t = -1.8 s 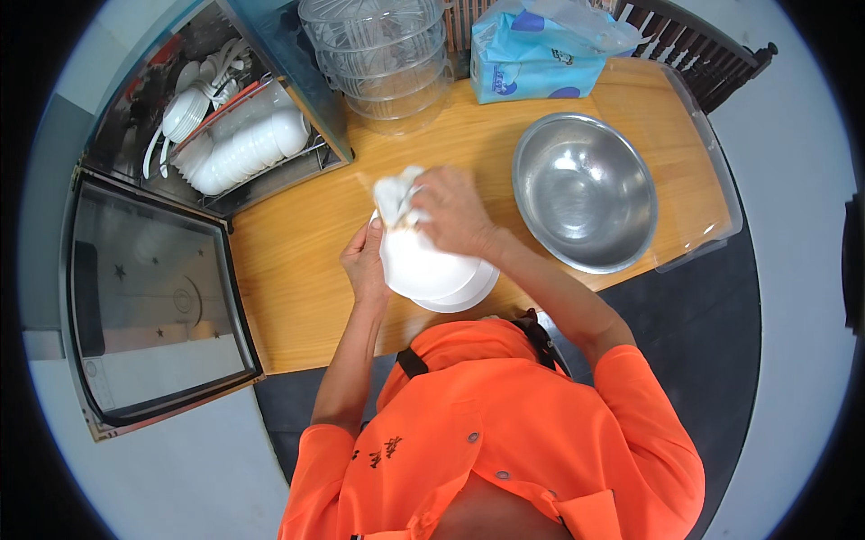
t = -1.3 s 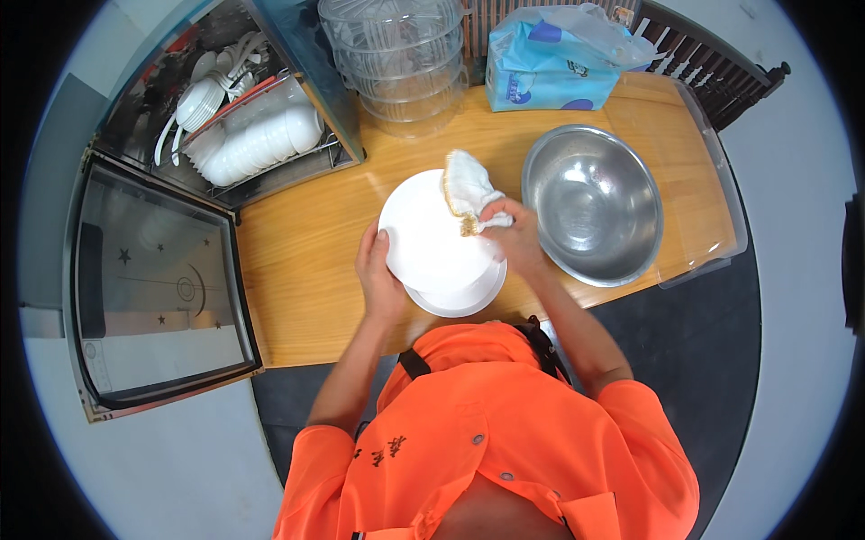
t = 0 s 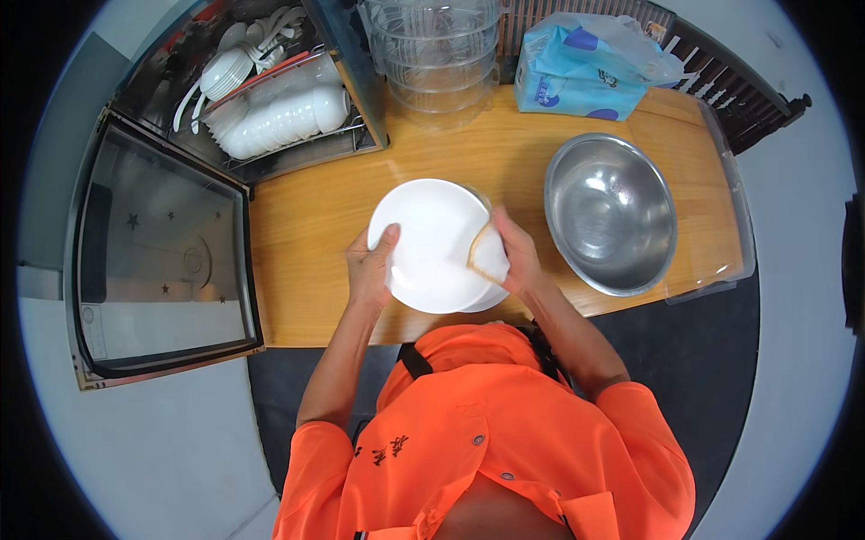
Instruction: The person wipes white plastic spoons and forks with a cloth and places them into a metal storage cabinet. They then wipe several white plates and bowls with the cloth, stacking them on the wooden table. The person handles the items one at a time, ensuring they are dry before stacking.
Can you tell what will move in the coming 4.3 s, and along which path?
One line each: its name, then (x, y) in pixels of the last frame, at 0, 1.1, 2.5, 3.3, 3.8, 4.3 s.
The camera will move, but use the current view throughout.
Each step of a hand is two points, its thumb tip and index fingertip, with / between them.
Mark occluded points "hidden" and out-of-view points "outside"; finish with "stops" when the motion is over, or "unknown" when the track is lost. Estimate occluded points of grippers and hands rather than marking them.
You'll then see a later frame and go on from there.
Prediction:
white cloth with yellow trim: (489, 252) (444, 278) (532, 278) (515, 283) (530, 283) (541, 276)
small white plate: (432, 246) (392, 227) (329, 253) stops
white rimmed plate: (476, 293) (476, 293) (467, 260) (445, 258) (458, 249) (462, 242)
left hand: (395, 225)/(396, 220) (354, 237)/(359, 235) (431, 262)/(400, 242) (410, 253)/(401, 238) (426, 247)/(426, 231) (428, 244)/(427, 229)
right hand: (481, 219)/(460, 206) (446, 226)/(414, 225) (540, 274)/(532, 269) (523, 281)/(520, 280) (540, 284)/(543, 265) (550, 277)/(554, 257)

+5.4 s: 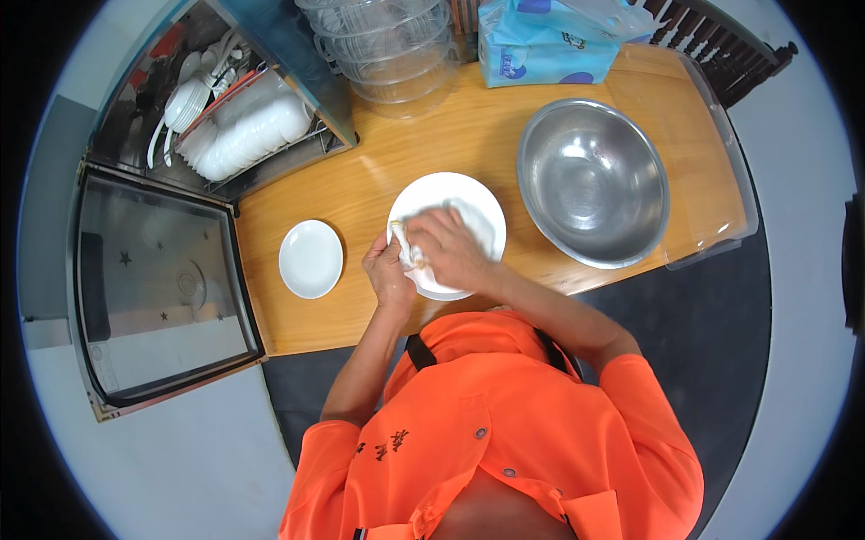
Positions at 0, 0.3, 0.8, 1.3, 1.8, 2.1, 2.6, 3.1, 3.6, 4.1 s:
white cloth with yellow trim: (415, 254) (454, 193) (451, 210) (460, 212) (459, 194) (455, 213) (489, 210) (499, 182) (467, 186) (443, 175)
white rimmed plate: (446, 231) (430, 221) (445, 246) (428, 203) (446, 224) (429, 200) (454, 221) (432, 216) (421, 197) (436, 223)
left hand: (393, 231)/(396, 222) (381, 221)/(384, 213) (405, 204)/(422, 205) (381, 211)/(391, 200) (400, 183)/(422, 190) (374, 201)/(388, 191) (424, 261)/(436, 248) (399, 236)/(400, 227) (391, 235)/(388, 219) (384, 219)/(395, 208)
right hand: (423, 258)/(415, 243) (469, 213)/(465, 194) (473, 209)/(452, 200) (461, 235)/(466, 212) (481, 203)/(462, 190) (459, 240)/(463, 217) (505, 223)/(495, 204) (496, 179)/(497, 168) (467, 188)/(476, 164) (452, 190)/(450, 153)

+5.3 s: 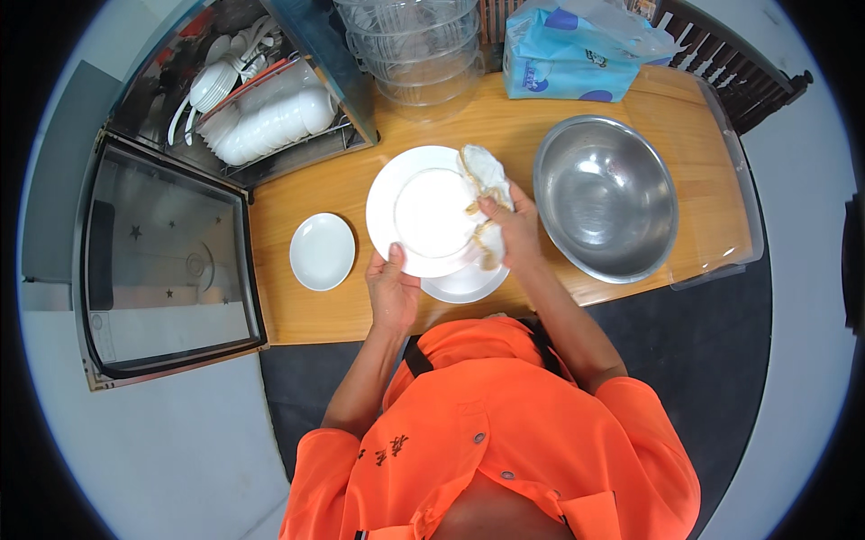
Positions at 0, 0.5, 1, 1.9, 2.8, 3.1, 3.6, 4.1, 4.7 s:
white cloth with yellow trim: (487, 196) (436, 201) (535, 220) (532, 247) (512, 264) (508, 263) (496, 254) (513, 266) (514, 225)
white rimmed plate: (430, 212) (424, 220) (262, 254) (323, 252) stops
white round plate: (464, 283) (464, 283) (464, 283) (464, 283) (451, 245) (456, 245) (449, 248) (441, 237) (477, 231)
left hand: (395, 242)/(402, 227) (392, 227)/(399, 216) (262, 275)/(266, 271) (329, 289)/(330, 266) (435, 256)/(411, 238) (424, 255)/(409, 237) (409, 260)/(400, 233) (406, 249)/(395, 242) (410, 232)/(408, 217)
right hand: (479, 199)/(483, 179) (461, 224)/(443, 195) (542, 217)/(535, 208) (538, 243)/(533, 236) (510, 270)/(517, 250) (509, 269)/(515, 251) (498, 254)/(506, 234) (518, 263)/(522, 248) (517, 241)/(525, 213)

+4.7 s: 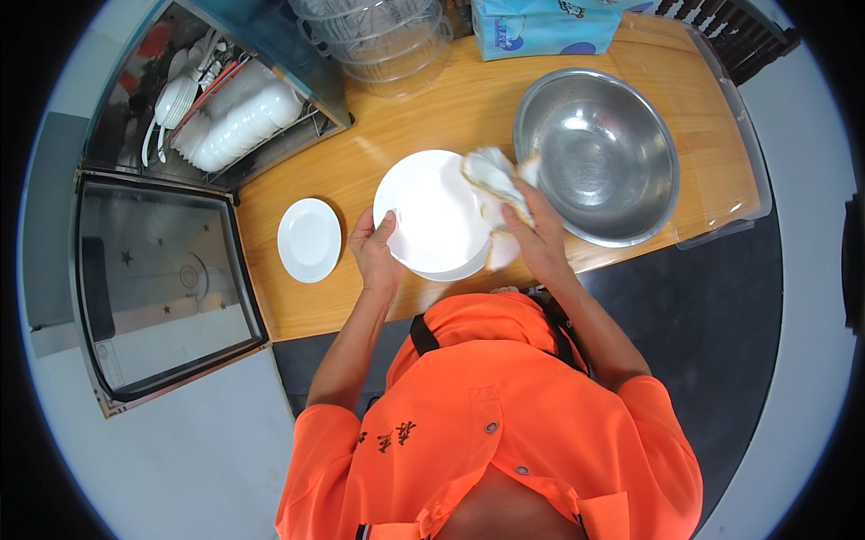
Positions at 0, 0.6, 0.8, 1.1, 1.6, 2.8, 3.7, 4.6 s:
white cloth with yellow trim: (497, 194) (419, 257) (403, 194) (386, 183) (452, 162) (445, 172) (454, 159) (496, 170)
white round plate: (432, 212) (414, 204) (414, 215) (423, 225) (396, 198) (425, 219) (423, 210) (434, 198)
left hand: (390, 213)/(388, 197) (371, 211)/(370, 203) (377, 211)/(376, 199) (382, 209)/(382, 196) (361, 202)/(358, 189) (399, 207)/(401, 192) (392, 189)/(400, 179) (403, 241)/(411, 214)
right hand: (502, 211)/(509, 180) (434, 274)/(420, 257) (430, 207)/(408, 180) (417, 194)/(382, 163) (444, 189)/(451, 146) (454, 186)/(443, 166) (459, 191)/(451, 171) (482, 194)/(484, 173)

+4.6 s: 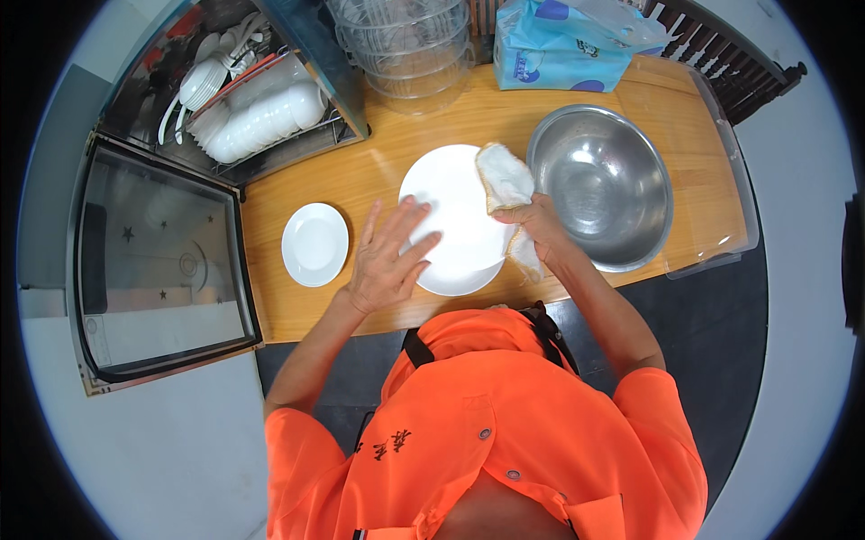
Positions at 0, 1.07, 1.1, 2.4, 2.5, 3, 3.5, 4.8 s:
white cloth with yellow trim: (508, 193) (419, 206) (407, 206) (439, 196) (414, 224) (504, 187) (530, 206) (394, 251)
white round plate: (457, 212) (436, 215) (437, 216) (429, 205) (440, 208) (425, 204) (453, 243) (441, 245)
left hand: (419, 251)/(431, 226) (409, 240)/(411, 228) (409, 240)/(411, 228) (389, 207)/(404, 196) (393, 217)/(406, 203) (374, 228)/(387, 208) (414, 276)/(443, 257) (365, 240)/(403, 221)
right hand: (494, 214)/(496, 195) (419, 230)/(428, 180) (410, 225)/(417, 173) (444, 227)/(452, 184) (419, 257)/(419, 216) (504, 156)/(491, 157) (515, 203)/(501, 183) (419, 244)/(401, 232)

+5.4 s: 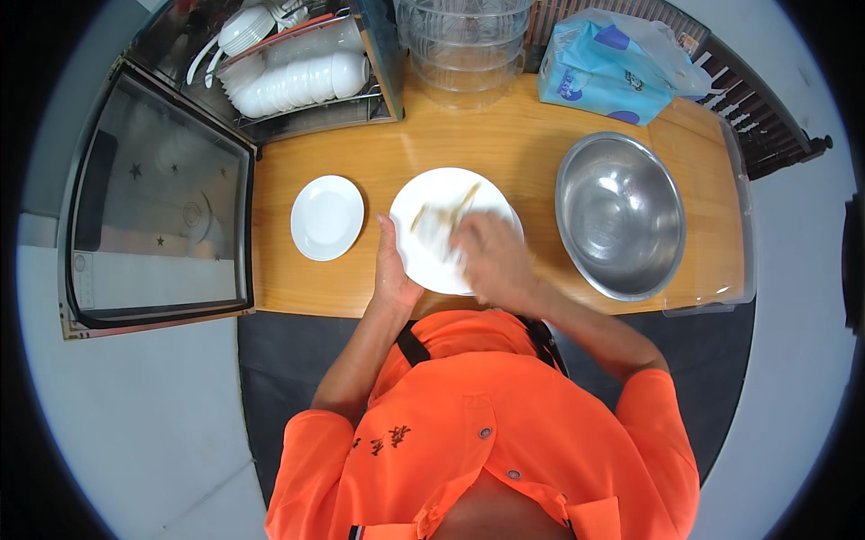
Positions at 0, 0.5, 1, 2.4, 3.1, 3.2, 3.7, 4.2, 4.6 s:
white cloth with yellow trim: (443, 227) (470, 227) (525, 265) (539, 283) (552, 300) (550, 304) (526, 306) (506, 305) (492, 310)
white round plate: (451, 231) (434, 214) (410, 196) (321, 219) (327, 215) (326, 217) (334, 213) stops
large white deep plate: (474, 279) (474, 279) (474, 279) (474, 279) (474, 279) (474, 279) (480, 237) (485, 235) (608, 170)
left hand: (378, 214)/(424, 206) (363, 206)/(400, 191) (324, 203)/(370, 177) (302, 238)/(299, 240) (306, 232)/(293, 245) (303, 233)/(289, 245) (415, 238)/(409, 236) (427, 231)/(425, 220) (471, 128)/(472, 111)
right hand: (462, 257)/(454, 244) (502, 246)/(491, 232) (531, 256)/(515, 230) (554, 256)/(547, 253) (568, 280)/(559, 280) (565, 281)/(556, 281) (530, 286)/(520, 276) (502, 277)/(493, 271) (495, 283)/(483, 270)

